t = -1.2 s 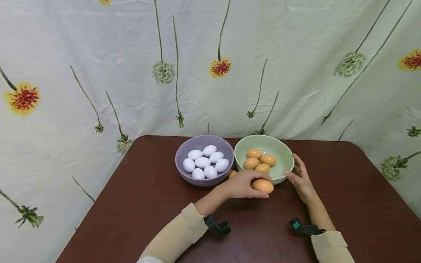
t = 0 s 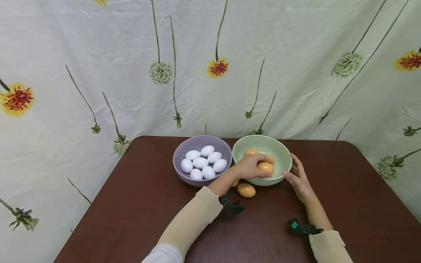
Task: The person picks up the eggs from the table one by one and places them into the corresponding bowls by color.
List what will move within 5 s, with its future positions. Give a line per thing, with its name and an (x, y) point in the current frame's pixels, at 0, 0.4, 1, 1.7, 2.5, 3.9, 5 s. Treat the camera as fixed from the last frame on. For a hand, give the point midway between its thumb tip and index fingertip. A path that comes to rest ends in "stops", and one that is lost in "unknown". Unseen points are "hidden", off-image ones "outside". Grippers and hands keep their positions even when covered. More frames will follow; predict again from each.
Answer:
left hand: (264, 169) (265, 171) (262, 172) (259, 173) (261, 171) (255, 163) (244, 183)

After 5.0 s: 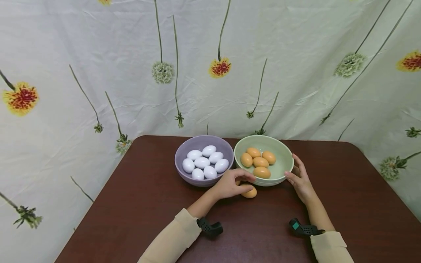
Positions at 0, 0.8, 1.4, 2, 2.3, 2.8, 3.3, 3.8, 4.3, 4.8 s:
brown egg: (249, 191) (248, 192) (251, 197) (250, 197) (251, 197) (251, 196) (253, 191) (257, 187) (259, 177) (260, 169)
left hand: (246, 184) (246, 191) (249, 198) (249, 199) (249, 198) (250, 198) (251, 192) (255, 188) (257, 179) (257, 168)

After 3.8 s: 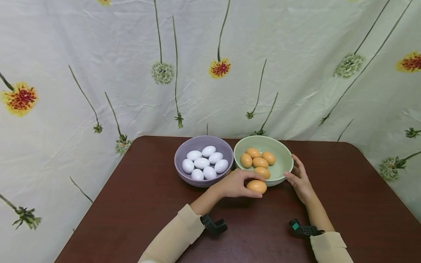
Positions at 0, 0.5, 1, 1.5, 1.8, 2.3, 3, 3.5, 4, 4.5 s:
brown egg: (257, 187) (259, 178) (260, 170) (260, 166) (260, 165) (257, 167) (258, 172) stops
left hand: (255, 188) (257, 179) (257, 169) (258, 165) (255, 164) (253, 167) (254, 173) (256, 173) (258, 164) (257, 157)

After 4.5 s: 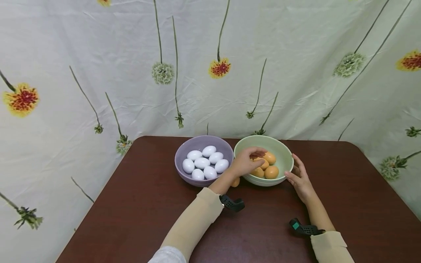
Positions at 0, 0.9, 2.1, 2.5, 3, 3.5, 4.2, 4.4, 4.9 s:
brown egg: (235, 182) (235, 182) (235, 182) (239, 183) (239, 186) (239, 186) (244, 189) stops
left hand: (257, 156) (245, 165) (234, 179) (233, 182) (234, 184) (234, 185) (239, 188) (241, 190) (241, 191)

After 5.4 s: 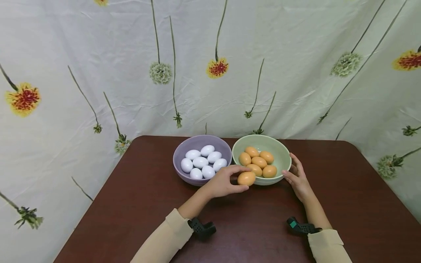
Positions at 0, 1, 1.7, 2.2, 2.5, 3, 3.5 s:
brown egg: (246, 178) (260, 162) (261, 163) (261, 166) (260, 168) (261, 170) (262, 171)
left hand: (241, 179) (254, 162) (256, 163) (255, 167) (255, 168) stops

